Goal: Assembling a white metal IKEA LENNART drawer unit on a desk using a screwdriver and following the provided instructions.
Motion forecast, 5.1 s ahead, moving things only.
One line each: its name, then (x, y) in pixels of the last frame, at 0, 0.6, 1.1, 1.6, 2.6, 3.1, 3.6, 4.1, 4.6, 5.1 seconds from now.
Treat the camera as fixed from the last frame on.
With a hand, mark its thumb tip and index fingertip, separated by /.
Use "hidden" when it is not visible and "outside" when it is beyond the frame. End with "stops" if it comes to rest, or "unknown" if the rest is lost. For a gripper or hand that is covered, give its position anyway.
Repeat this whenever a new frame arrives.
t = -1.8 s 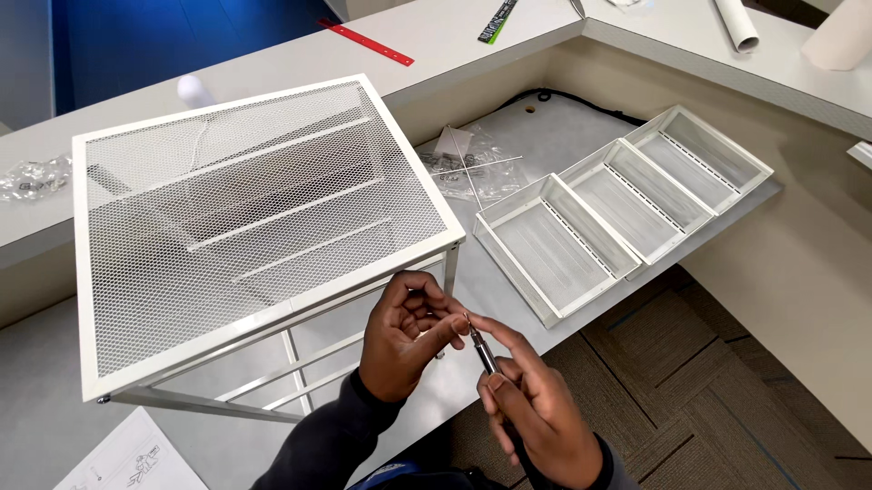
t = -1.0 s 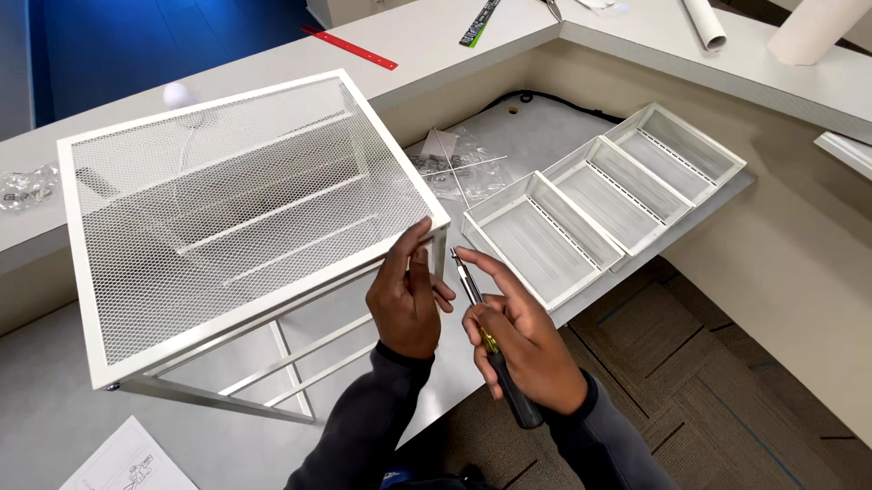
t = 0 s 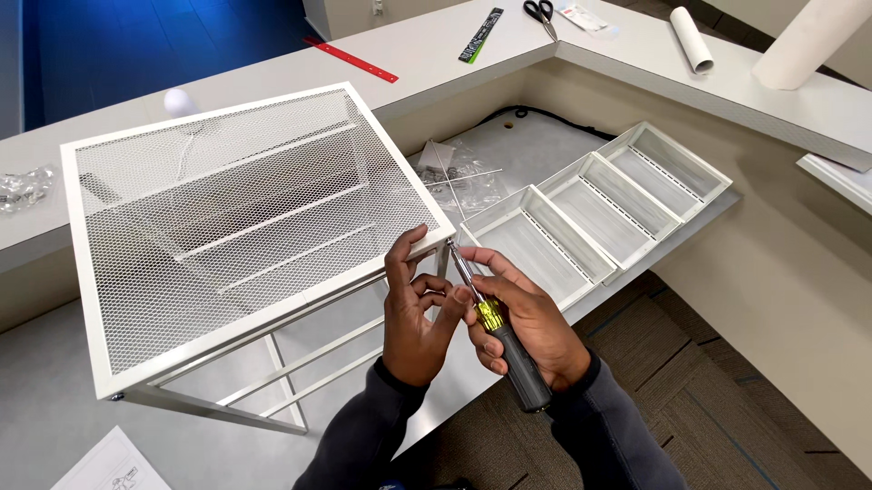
black and yellow screwdriver: (489, 316) (490, 306) (487, 291) (484, 281) (484, 279) (490, 299) (473, 316) (476, 326) (476, 328) (471, 334)
small metal screw: (451, 244) (451, 236) (450, 221) (449, 214) (450, 214) (444, 232) (445, 240) (451, 245) stops
left hand: (463, 282)/(419, 233) (470, 329)/(450, 322) (512, 353)/(512, 340) (530, 326)/(519, 323) (514, 300)/(519, 307) (517, 329)/(529, 324) (484, 336)/(517, 337) (500, 349)/(508, 348) (473, 356)/(513, 340) (458, 359)/(500, 320)
right hand: (476, 279)/(456, 251) (469, 268)/(452, 215) (465, 246)/(450, 207) (459, 249)/(449, 202) (455, 202)/(459, 200) (443, 221)/(430, 193) (446, 230)/(432, 200) (452, 236)/(441, 203) (452, 236)/(440, 205) (454, 239)/(445, 220)

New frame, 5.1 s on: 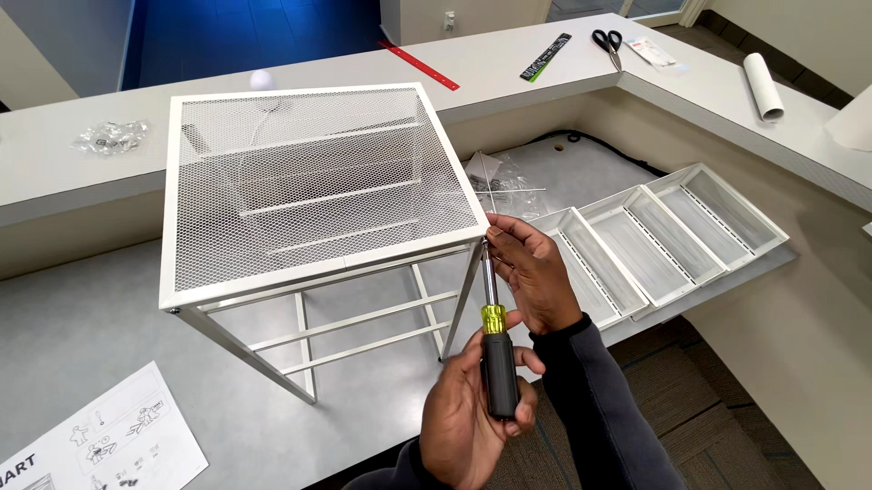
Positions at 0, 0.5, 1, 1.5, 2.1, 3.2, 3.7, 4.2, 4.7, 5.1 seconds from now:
black and yellow screwdriver: (493, 320) (503, 337) (511, 348) (501, 349) (504, 355) (502, 358) (513, 356) (459, 369) (558, 361) (535, 357)
small metal screw: (484, 242) (489, 254) (490, 262) (489, 261) (486, 267) (492, 272) stops
left hand: (477, 340)/(522, 313) (509, 371)/(525, 348) (521, 376)/(535, 364) (529, 382)/(525, 368) (491, 368)/(538, 368) (496, 342)/(511, 345) (492, 321)/(497, 313) (444, 323)/(442, 315) (461, 300)/(468, 271) (469, 279)/(500, 274)
right hand: (490, 234)/(485, 217) (497, 247)/(494, 235) (498, 254)/(497, 244) (499, 257)/(498, 247) (496, 259)/(495, 250) (536, 354)/(524, 323) (513, 413)/(533, 386) (477, 384)/(499, 368) (577, 441)/(614, 440) (555, 433)/(596, 438)

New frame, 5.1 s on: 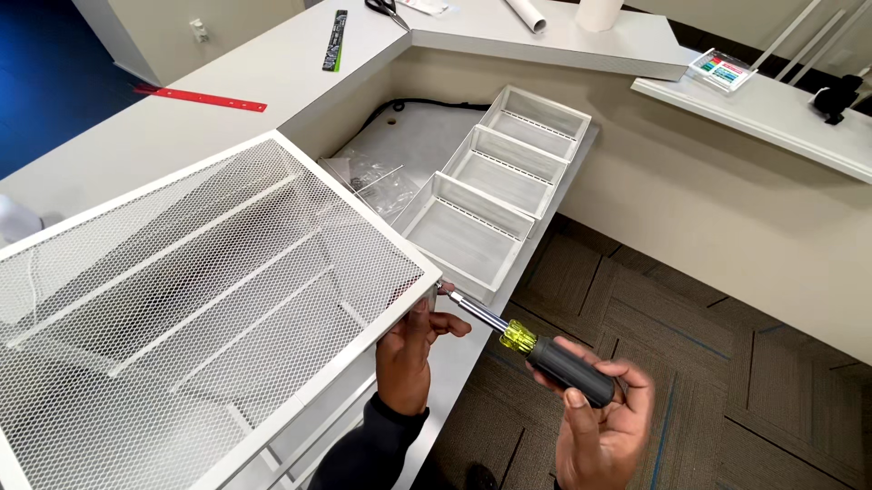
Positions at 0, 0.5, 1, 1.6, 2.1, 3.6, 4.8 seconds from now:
black and yellow screwdriver: (518, 338) (505, 339) (508, 335) (510, 331) (515, 331) (528, 346) (547, 349)
white metal drawer frame with mesh top: (191, 313) (185, 308) (192, 306) (190, 299) (198, 299) (206, 303) (215, 309)
small metal screw: (440, 286) (435, 285) (439, 280) (439, 280) (445, 279) (462, 285) (474, 291)
left hand: (420, 305)/(441, 281) (418, 301)/(437, 293) (422, 299)/(437, 280) (424, 298)/(438, 288) (424, 295)/(442, 280) (439, 302)/(461, 289) (448, 310)/(475, 302)
right hand: (575, 392)/(602, 372) (556, 379)/(545, 362) (562, 378)/(558, 362) (549, 381)/(569, 356) (551, 375)/(557, 362) (549, 369)/(543, 353) (554, 384)/(555, 349)

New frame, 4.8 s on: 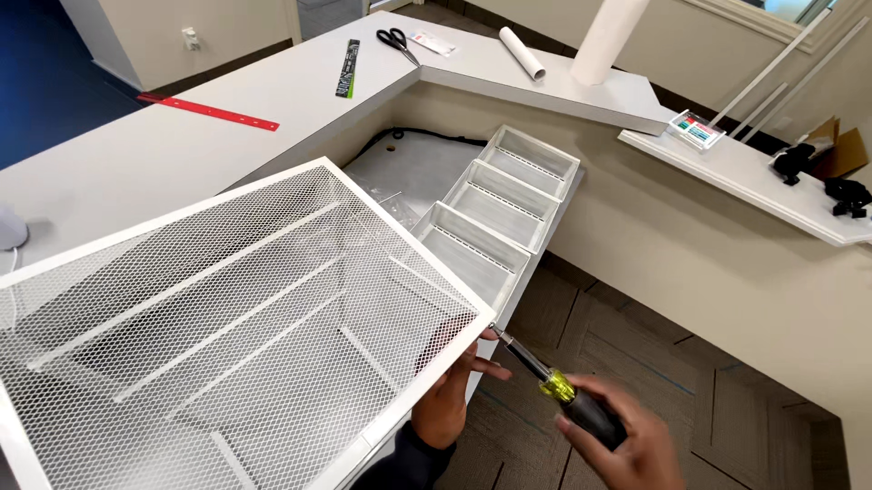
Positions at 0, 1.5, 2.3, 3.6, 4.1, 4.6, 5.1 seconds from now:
black and yellow screwdriver: (557, 387) (551, 419) (533, 410) hidden (469, 294) (495, 352) (426, 413)
white metal drawer frame with mesh top: (243, 333) (239, 331) (224, 340) (256, 314) (300, 394) (323, 396) (269, 394)
small metal screw: (492, 325) (492, 339) (474, 335) hidden hidden hidden hidden
left hand: (468, 344)/(493, 337) (467, 352)/(490, 344) (456, 353)/(473, 342) (287, 411)/(283, 423) outside outside/(49, 468) (67, 375)/(125, 312)
right hand: (565, 423)/(564, 387) (569, 421)/(530, 427) (531, 434)/(510, 377) unknown

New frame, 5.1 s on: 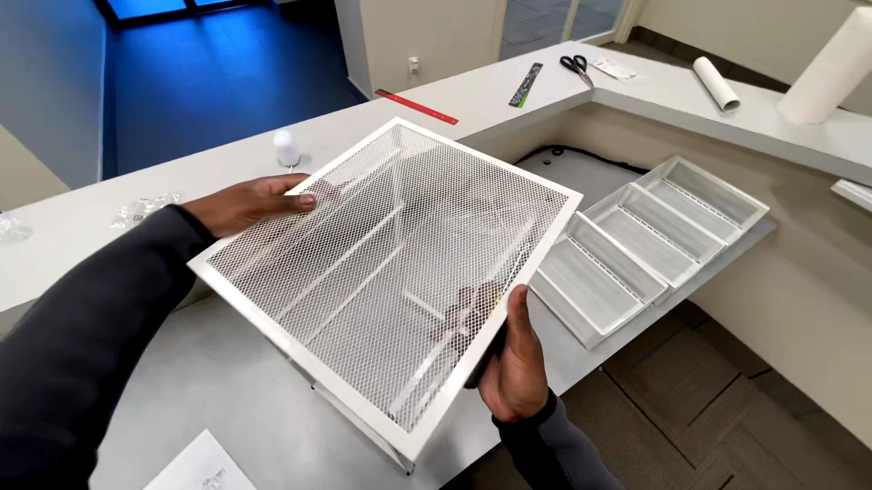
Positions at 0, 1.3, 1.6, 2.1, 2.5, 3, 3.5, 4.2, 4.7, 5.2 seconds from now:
black and yellow screwdriver: (501, 310) (444, 341) (448, 342) (450, 343) (528, 320) (538, 263) (534, 258) (518, 278) (537, 274) (568, 315)
white metal drawer frame with mesh top: (402, 259) (350, 244) (351, 245) (346, 248) (370, 244) (361, 246) (352, 247) (341, 234) (347, 230) (359, 245)
left hand: (313, 203)/(341, 192) (342, 386)/(360, 374) (340, 393)/(371, 368) (328, 398)/(288, 347) (272, 422)/(309, 411) (251, 419)/(294, 407) (231, 413)/(270, 434) (189, 393)/(243, 388) (226, 382)/(253, 359) outside
right hand: (523, 292)/(483, 261) (433, 323)/(426, 327) (434, 327)/(432, 326) (430, 330)/(440, 336) (504, 294)/(510, 309) (543, 228)/(517, 252) (517, 238)/(523, 273) (505, 258)/(501, 276) (530, 279)/(512, 247) unknown

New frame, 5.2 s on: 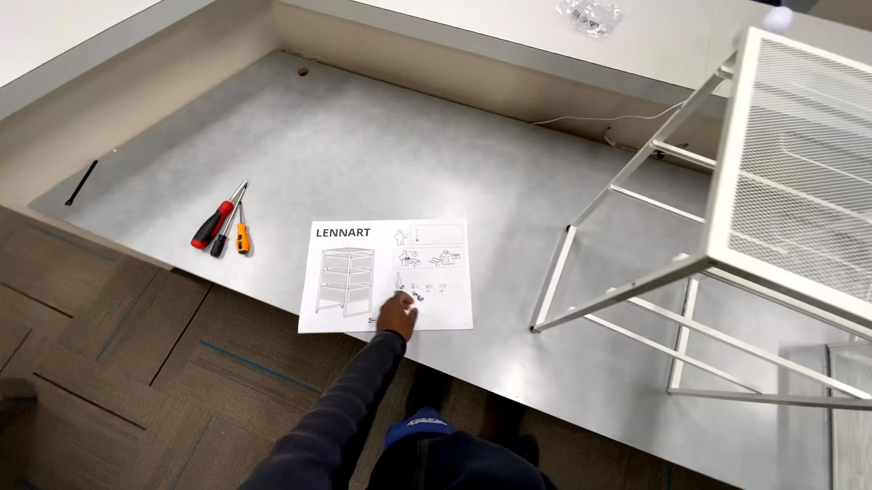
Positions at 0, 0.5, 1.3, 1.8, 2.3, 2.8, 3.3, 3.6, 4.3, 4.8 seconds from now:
black and yellow screwdriver: outside outside (516, 431) (545, 410) (565, 425) (608, 419) (651, 389) (651, 370) (691, 385) (688, 379)
small metal screw: hidden hidden hidden (541, 336) (557, 341) (613, 348) (698, 307) (712, 273) (715, 279) (715, 281)
left hand: (418, 309)/(414, 301) (402, 292)/(401, 290) (466, 309)/(470, 311) (538, 328)/(546, 332) (552, 336)/(559, 336) (609, 339)/(618, 345) (683, 243)/(689, 246) (684, 242)/(685, 257) (696, 265)/(696, 277) (691, 354)/(704, 251)

